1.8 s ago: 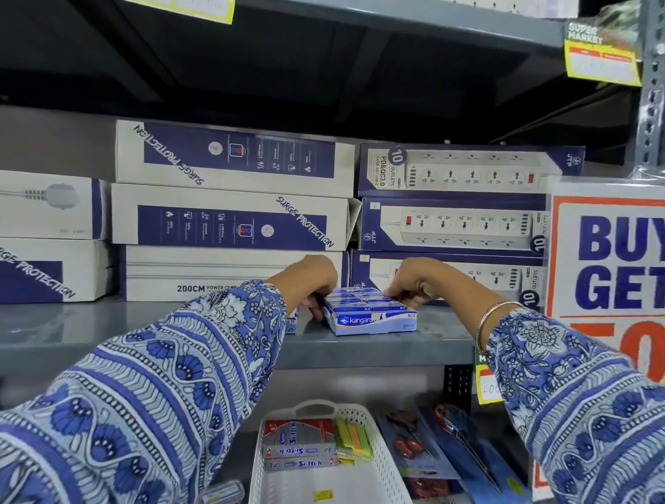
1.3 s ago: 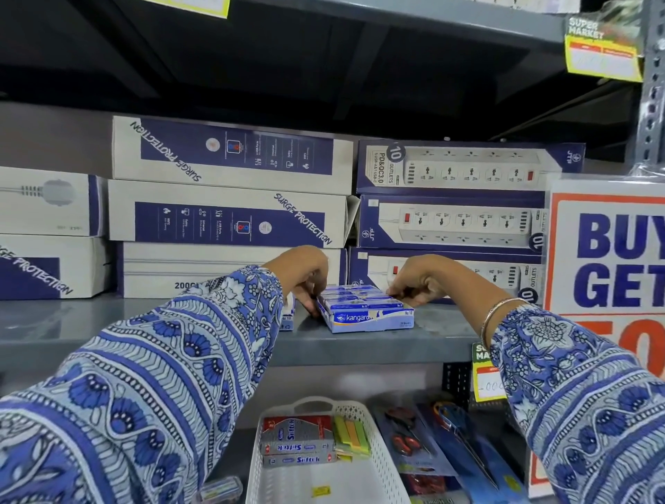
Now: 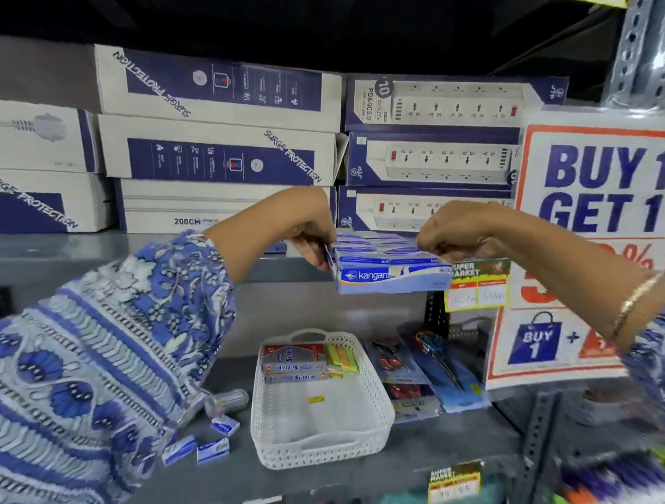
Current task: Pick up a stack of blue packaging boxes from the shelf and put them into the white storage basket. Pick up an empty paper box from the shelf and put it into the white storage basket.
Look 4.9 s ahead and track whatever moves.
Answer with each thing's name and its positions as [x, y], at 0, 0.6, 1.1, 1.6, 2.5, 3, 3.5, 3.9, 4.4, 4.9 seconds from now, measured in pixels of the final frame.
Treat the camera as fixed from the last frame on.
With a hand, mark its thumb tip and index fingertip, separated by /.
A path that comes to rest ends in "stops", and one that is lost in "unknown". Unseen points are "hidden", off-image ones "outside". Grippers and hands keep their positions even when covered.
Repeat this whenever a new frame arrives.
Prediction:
stack of blue Kangaro staple boxes: [388, 262] [377, 383] [341, 401] [343, 416] [347, 409] stops
open blue and white paper box: [276, 247] [276, 247] [276, 247] [276, 247] [276, 247] [248, 236] [247, 237] [246, 334] [297, 395] [292, 419]
left hand: [327, 243]/[321, 257] [322, 352]/[322, 360] [312, 389]/[308, 389] [312, 405]/[309, 407] [301, 288]/[287, 304] [224, 224]/[206, 226] [210, 234]/[191, 233] [184, 327]/[162, 332] [274, 395]/[263, 399] [261, 400]/[263, 396]
right hand: [421, 250]/[433, 248] [414, 374]/[413, 377] [369, 372]/[368, 377] [370, 397]/[364, 388] [346, 269]/[348, 280] [284, 225]/[294, 233] [295, 229]/[298, 232] [311, 318]/[298, 326] [334, 391]/[328, 388] [320, 415]/[320, 416]

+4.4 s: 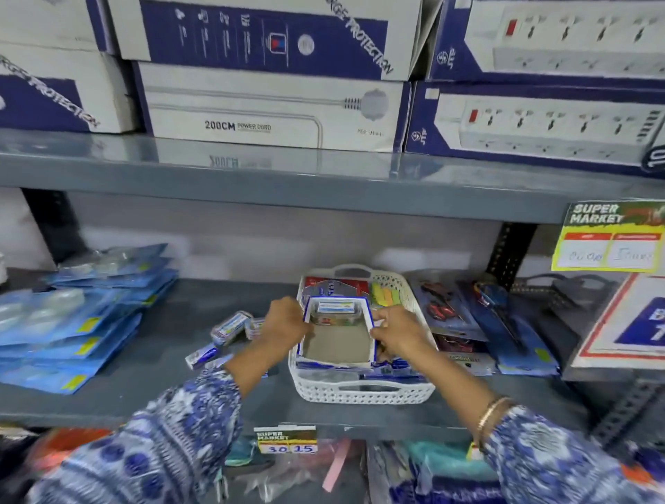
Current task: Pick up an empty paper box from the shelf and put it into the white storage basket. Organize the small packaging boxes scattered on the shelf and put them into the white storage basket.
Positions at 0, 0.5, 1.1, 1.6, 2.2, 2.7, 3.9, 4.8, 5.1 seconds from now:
open blue and white paper box: [338, 335] [331, 353] [333, 357] [327, 353] stops
small blue staple box: [251, 371] [251, 371] [251, 371] [251, 371] [255, 371] [259, 337] hidden hidden hidden
small blue staple box: [264, 349] [264, 349] [264, 349] [264, 349] [258, 346] [295, 302] hidden hidden hidden
left hand: [314, 332]/[302, 334] [301, 332]/[302, 327] [304, 331]/[306, 327] [247, 371]/[245, 365] [245, 373]/[250, 364] [260, 346]/[263, 336] [373, 378]/[379, 377] [322, 334]/[325, 336] [208, 337]/[207, 336]
right hand: [379, 336]/[372, 331] [360, 354]/[360, 356] [356, 353]/[360, 341] [275, 319]/[271, 318] [264, 344]/[268, 331] [312, 306]/[315, 302] [427, 371]/[421, 381] [375, 328]/[371, 333] [267, 329]/[261, 325]

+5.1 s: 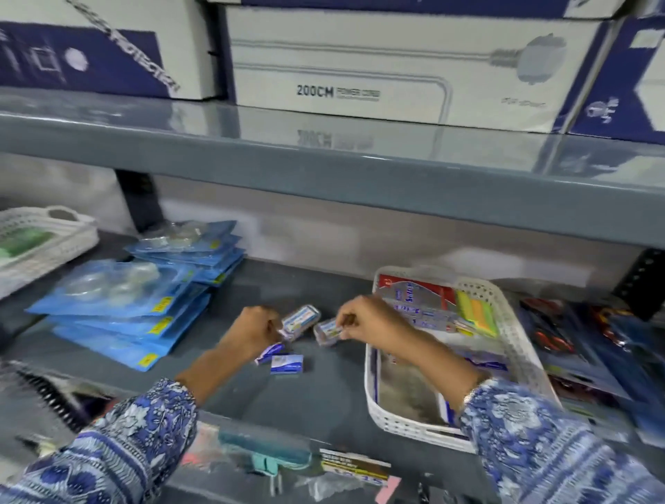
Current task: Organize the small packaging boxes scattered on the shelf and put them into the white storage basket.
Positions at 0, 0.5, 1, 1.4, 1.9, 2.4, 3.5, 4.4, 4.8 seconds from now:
small blue staple box: [268, 353] [272, 348] [295, 320] [447, 374] [473, 420] [472, 418] hidden hidden hidden
small blue staple box: [287, 364] [283, 364] [356, 318] [501, 384] [507, 430] [505, 427] hidden hidden hidden
clear plastic pin case: [298, 321] [298, 321] [298, 321] [298, 321] [298, 321] [298, 321] [298, 321] [304, 313] [301, 299]
clear plastic pin case: [329, 331] [329, 331] [329, 331] [329, 331] [329, 331] [329, 331] [329, 331] [329, 329] [340, 300]
left hand: [274, 334]/[273, 332] [262, 362]/[264, 351] [291, 330]/[293, 318] [433, 379]/[442, 360] [458, 412]/[469, 404] [454, 408]/[463, 409] [433, 372]/[441, 370] [304, 332]/[296, 316] [298, 314]/[293, 304]
right hand: [339, 337]/[332, 330] [292, 372]/[296, 357] [370, 327]/[364, 312] [515, 399]/[504, 380] [525, 437]/[509, 420] [527, 436]/[517, 428] [483, 381]/[474, 378] [350, 337]/[334, 317] [359, 313]/[345, 292]

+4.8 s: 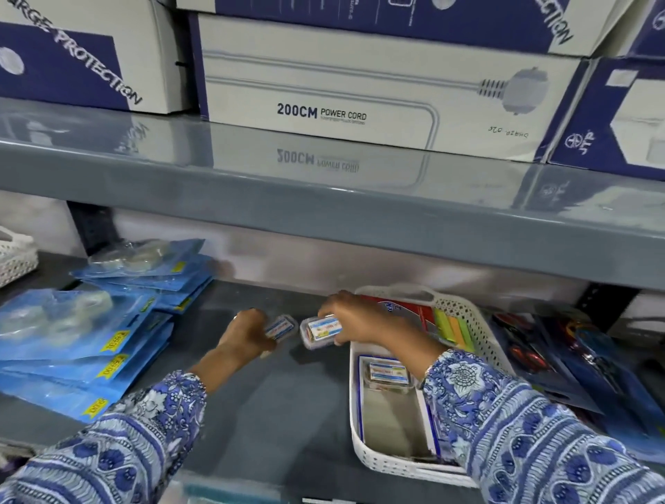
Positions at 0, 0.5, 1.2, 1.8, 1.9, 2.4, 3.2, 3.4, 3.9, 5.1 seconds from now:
stack of blue Kangaro staple boxes: [476, 424] [476, 424] [476, 424] [476, 424] [476, 424] [476, 424] [476, 424] [476, 424] [476, 424] [469, 389]
open blue and white paper box: [395, 408] [395, 408] [395, 408] [395, 408] [395, 408] [395, 408] [395, 408] [397, 408] [392, 380] [391, 374]
clear plastic pin case: [279, 328] [387, 330] [413, 379] [416, 403] [415, 403] [423, 410] [436, 418] [445, 398] stops
clear plastic pin case: [323, 330] [417, 416] [425, 450] [465, 459] [465, 459] [465, 459] [465, 459] [465, 459] [465, 459] hidden
left hand: [275, 343]/[269, 332] [371, 344]/[370, 329] [393, 386]/[394, 353] [390, 406]/[397, 375] [387, 406]/[394, 375] [388, 412]/[394, 380] [393, 405]/[393, 398] [380, 433]/[381, 432] [375, 408]/[377, 405] [441, 420]/[444, 412]
right hand: [341, 340]/[326, 317] [418, 430]/[408, 396] [410, 447]/[399, 419] [461, 410]/[443, 399] [461, 412]/[443, 399] [437, 413]/[425, 405] [429, 437]/[421, 431] [438, 440]/[428, 445] [425, 420]/[419, 417] [489, 432]/[485, 413]

